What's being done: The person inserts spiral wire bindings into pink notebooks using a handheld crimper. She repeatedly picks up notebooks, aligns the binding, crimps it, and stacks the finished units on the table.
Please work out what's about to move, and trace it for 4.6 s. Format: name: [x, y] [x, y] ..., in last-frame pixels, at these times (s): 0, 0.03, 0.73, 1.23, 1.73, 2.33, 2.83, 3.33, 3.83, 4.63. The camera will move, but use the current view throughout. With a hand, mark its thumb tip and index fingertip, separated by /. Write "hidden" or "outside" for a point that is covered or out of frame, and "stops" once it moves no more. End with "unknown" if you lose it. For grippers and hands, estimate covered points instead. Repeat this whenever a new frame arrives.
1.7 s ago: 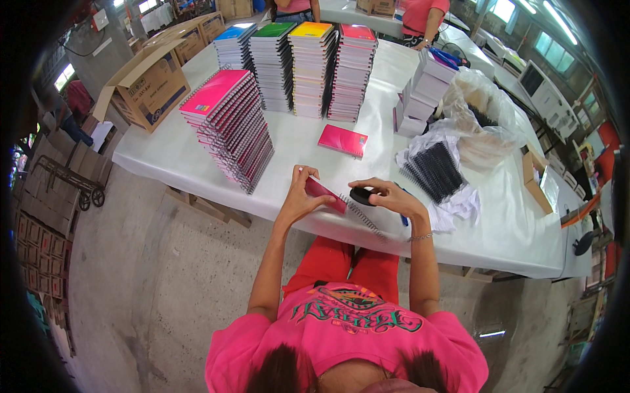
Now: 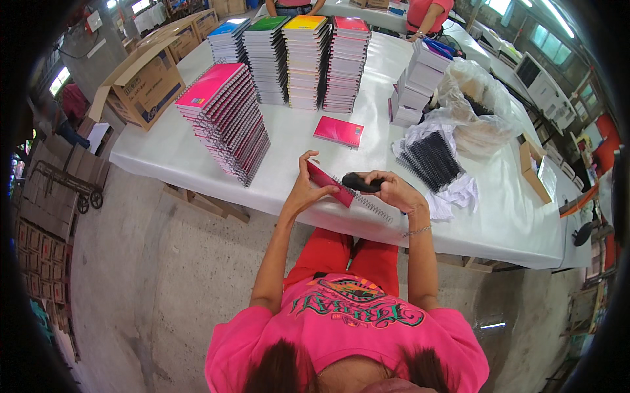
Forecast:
pink notebook: [330, 184] [330, 184] [334, 183] stops
black handheld binding tool: [359, 183] [357, 183] [355, 173] [355, 169] [347, 173] [375, 157] stops
black spiral wire coil: [361, 199] [361, 200] [355, 191] [358, 186] [357, 192] [350, 175] stops
left hand: [340, 191]/[315, 152] [340, 192]/[315, 152] [343, 192]/[322, 153] [339, 184]/[322, 154] [336, 183]/[321, 161] [345, 180]/[328, 170] stops
right hand: [374, 184]/[361, 183] [370, 187]/[360, 186] [352, 180]/[357, 177] [358, 169]/[357, 173] [361, 166]/[352, 171] [346, 179]/[349, 168] [348, 178]/[344, 172] [345, 180]/[344, 174] [348, 180]/[343, 173] [353, 180]/[344, 172]

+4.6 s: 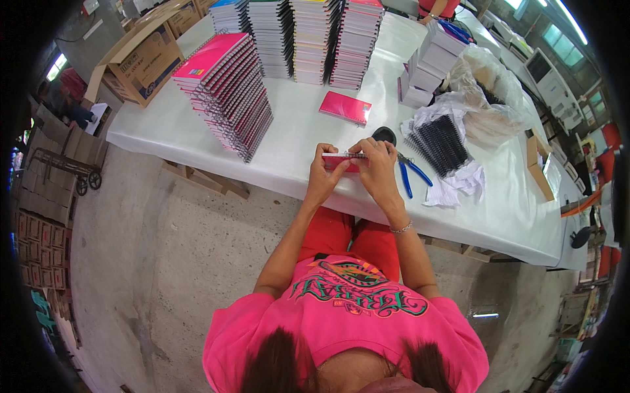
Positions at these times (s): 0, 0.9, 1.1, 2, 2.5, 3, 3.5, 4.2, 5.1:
right hand: [360, 159]/[351, 151] [356, 161]/[352, 153] [356, 160]/[351, 153] [353, 160]/[351, 154] [350, 160]/[351, 154] stops

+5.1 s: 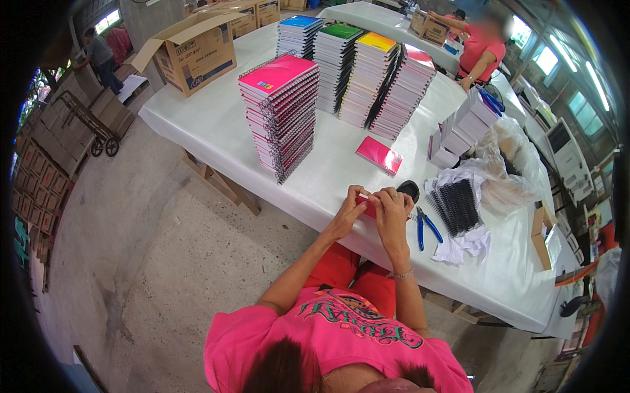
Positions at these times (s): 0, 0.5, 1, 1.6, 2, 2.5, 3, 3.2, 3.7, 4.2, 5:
pink notebook: [370, 206] [370, 201] [373, 202] [371, 204] [372, 206] [381, 209] [380, 209] [385, 210] [386, 209] [376, 200] [275, 48]
black handheld binding tool: [408, 192] [405, 196] [401, 190] [378, 185] [383, 184] [402, 191] stops
blue-handled pliers: [425, 225] [425, 225] [425, 225] [425, 225] [425, 225] [421, 221] [401, 221] [381, 221] [381, 223] [409, 237] [428, 223]
black spiral wire coil: [376, 199] [381, 202] [383, 200] [380, 203] [381, 203] [388, 201] [389, 198] [391, 200] [388, 198] [381, 186] [330, 115]
left hand: [365, 204]/[364, 193] [353, 191]/[356, 183] [360, 190]/[360, 182] [360, 190]/[363, 175] [361, 191]/[367, 174] [367, 199]/[366, 193] [368, 202]/[370, 192] [366, 203]/[371, 193] [363, 204]/[368, 197] [363, 195]/[361, 184] [259, 12]/[273, 12]
right hand: [372, 202]/[374, 197] [400, 200]/[404, 184] [397, 199]/[400, 178] [378, 190]/[375, 188] [380, 182]/[375, 182] [407, 220]/[423, 207] [384, 232]/[400, 212] [361, 233]/[375, 211] [361, 233]/[371, 213] [395, 229]/[393, 217] [420, 226]/[428, 214]

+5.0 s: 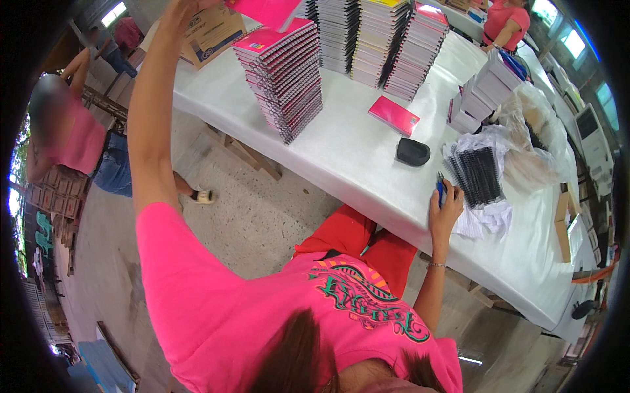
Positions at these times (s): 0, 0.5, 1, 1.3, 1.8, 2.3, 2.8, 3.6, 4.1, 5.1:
pink notebook: [266, 10] [272, 30] [279, 31] stops
pink notebook: [394, 115] [394, 115] [394, 115] [394, 115] [403, 110] [420, 124] [387, 166] stops
blue-handled pliers: [441, 189] [441, 189] [444, 185] [454, 199] stops
black spiral wire coil: [328, 70] [287, 30] [292, 35] [292, 35] hidden hidden hidden hidden hidden hidden
black spiral wire coil: hidden hidden hidden hidden hidden hidden hidden [478, 188] [428, 185] [429, 194]
left hand: outside [313, 9]/[317, 23] [332, 7]/[328, 10] [388, 56]/[390, 42] [382, 114]/[381, 105] [408, 125]/[410, 113] [375, 160]/[392, 154] [408, 180]/[394, 160] [408, 180]/[398, 161] [403, 177]/[393, 159]
right hand: [438, 193]/[447, 181] [438, 193]/[447, 182] [436, 179]/[445, 170] [422, 119]/[421, 114] [414, 116]/[418, 108] [418, 148]/[425, 138] [492, 189]/[498, 187] [472, 179]/[471, 170] [417, 184]/[421, 175] [412, 180]/[413, 174]

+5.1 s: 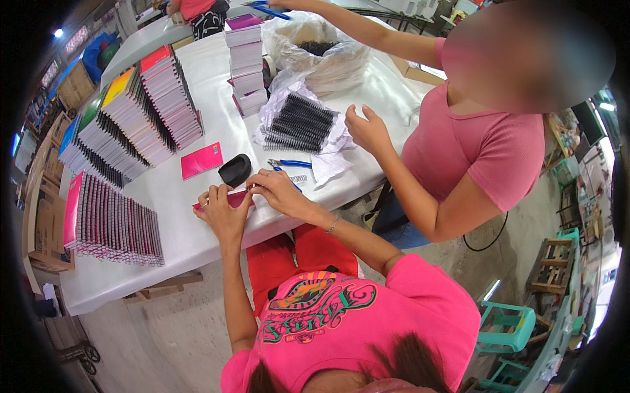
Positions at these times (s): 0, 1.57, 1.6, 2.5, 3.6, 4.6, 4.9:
black handheld binding tool: [235, 170] [233, 170] [233, 170] [238, 195] [219, 199] [222, 195] [212, 193]
black spiral wire coil: [276, 184] [275, 191] [274, 191] [276, 199] [259, 199] [250, 196] [242, 195]
left hand: [249, 194]/[229, 191] [224, 206]/[206, 202] [224, 206]/[205, 201] [237, 210]/[204, 200] [235, 209]/[200, 191] [236, 208]/[207, 185] [235, 208]/[206, 186]
right hand: [253, 191]/[250, 185] [235, 183]/[239, 167] [235, 185]/[239, 167] [251, 196]/[257, 192] [231, 197]/[244, 192] [225, 188]/[238, 186] [221, 179]/[230, 187]

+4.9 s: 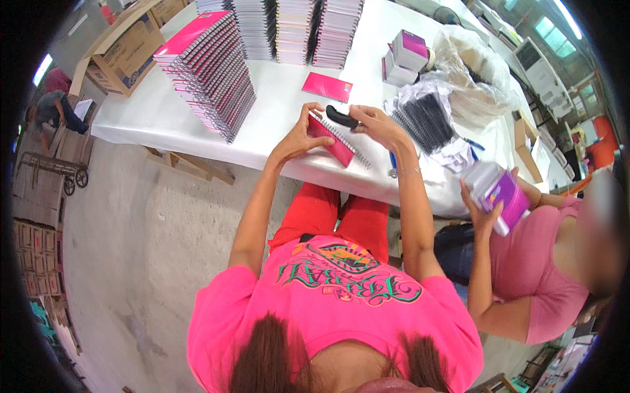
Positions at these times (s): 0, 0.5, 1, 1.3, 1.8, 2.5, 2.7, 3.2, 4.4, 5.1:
pink notebook: [331, 140] [341, 137] [344, 141] [346, 139] [348, 138] [317, 102] [230, 18] [194, 28] stops
black handheld binding tool: [342, 117] [347, 120] [347, 120] [347, 120] [347, 120] [347, 120] [347, 120] [347, 120] [370, 117] [380, 112]
blue-handled pliers: [395, 159] [395, 159] [381, 137] [338, 150] [330, 155] [385, 143] [395, 145] [394, 146] [398, 151] [398, 151]
black spiral wire coil: [342, 140] [347, 127] [349, 132] [350, 127] [350, 127] [320, 81] [286, 63] [208, 33] hidden hidden
left hand: [335, 144]/[322, 109] [328, 129]/[320, 117] [329, 133]/[322, 129] [328, 136]/[325, 130] [322, 137]/[326, 131] [292, 97]/[291, 87] [187, 10]/[181, 6] [161, 33]/[159, 42] [323, 85]/[293, 76] [316, 78]/[304, 65]
right hand: [347, 113]/[344, 126] [376, 132]/[387, 123] [372, 152]/[387, 132] [333, 165]/[343, 141] [326, 169]/[334, 147] [378, 150]/[380, 139] [388, 148]/[395, 137] [387, 149]/[394, 138] [339, 126]/[352, 112] [357, 123]/[369, 112]

